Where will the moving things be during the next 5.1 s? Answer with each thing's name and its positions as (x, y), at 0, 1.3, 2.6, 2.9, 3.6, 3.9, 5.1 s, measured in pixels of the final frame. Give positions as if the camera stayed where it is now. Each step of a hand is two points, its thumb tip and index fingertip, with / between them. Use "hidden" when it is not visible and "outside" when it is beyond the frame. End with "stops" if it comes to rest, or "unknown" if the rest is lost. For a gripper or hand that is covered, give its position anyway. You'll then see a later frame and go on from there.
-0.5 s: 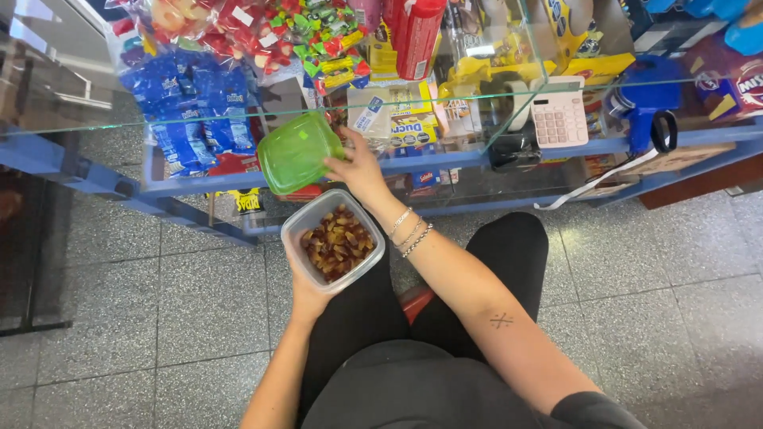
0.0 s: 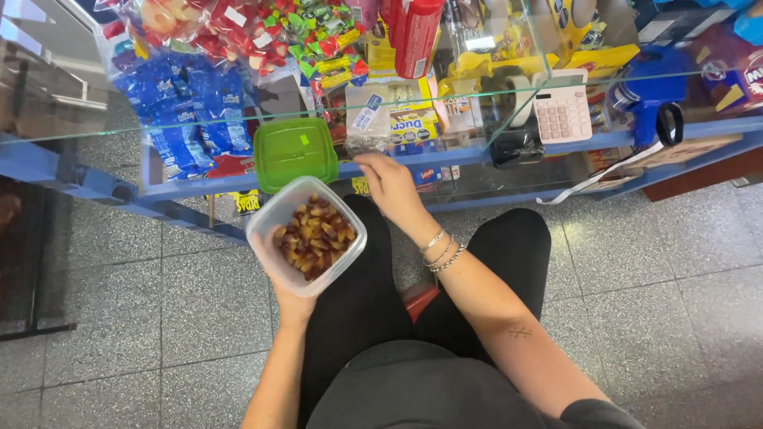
clear plastic container of brown snacks: (306, 236) (367, 109) stops
white plastic packet with blue label: (370, 116) (438, 119) stops
left hand: (341, 272)/(270, 222) (369, 150)/(318, 100) (354, 206)/(349, 176) (353, 207)/(353, 178) (363, 208)/(374, 194) stops
right hand: (361, 166)/(352, 157) (437, 151)/(441, 139) (568, 124)/(556, 110) (573, 132)/(557, 135) (590, 130)/(591, 112) (575, 129)/(573, 114) (585, 130)/(575, 117)

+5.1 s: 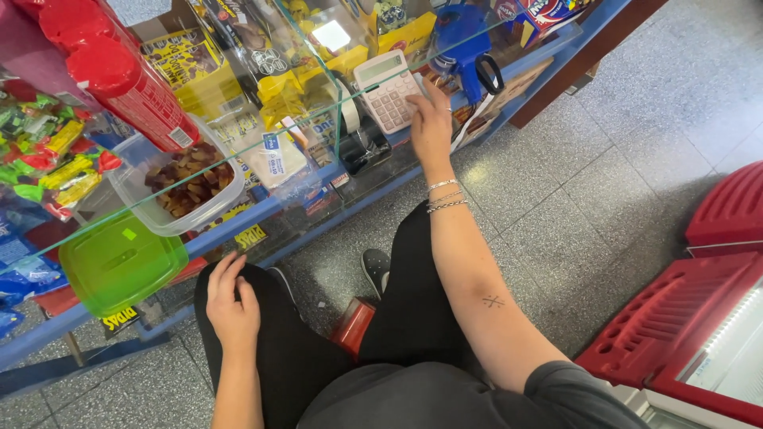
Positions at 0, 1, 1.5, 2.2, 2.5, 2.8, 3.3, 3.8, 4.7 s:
white plastic packet with blue label: (278, 160) (278, 160) (278, 160) (278, 160) (278, 160) (278, 160) (279, 156) (264, 146) (255, 143)
left hand: (238, 280)/(245, 259) (236, 277)/(245, 258) (236, 277)/(246, 258) (239, 277)/(248, 258) (240, 277)/(249, 258) (239, 277)/(249, 258) (303, 195)/(295, 185) (282, 170)/(283, 172) (274, 161)/(274, 158)
right hand: (421, 109)/(408, 100) (441, 110)/(425, 108) (434, 109)/(423, 97) (433, 110)/(423, 96) (434, 111)/(424, 96) (433, 111)/(425, 96) (459, 124)/(461, 107) (425, 140)/(419, 125) (407, 147)/(399, 135)

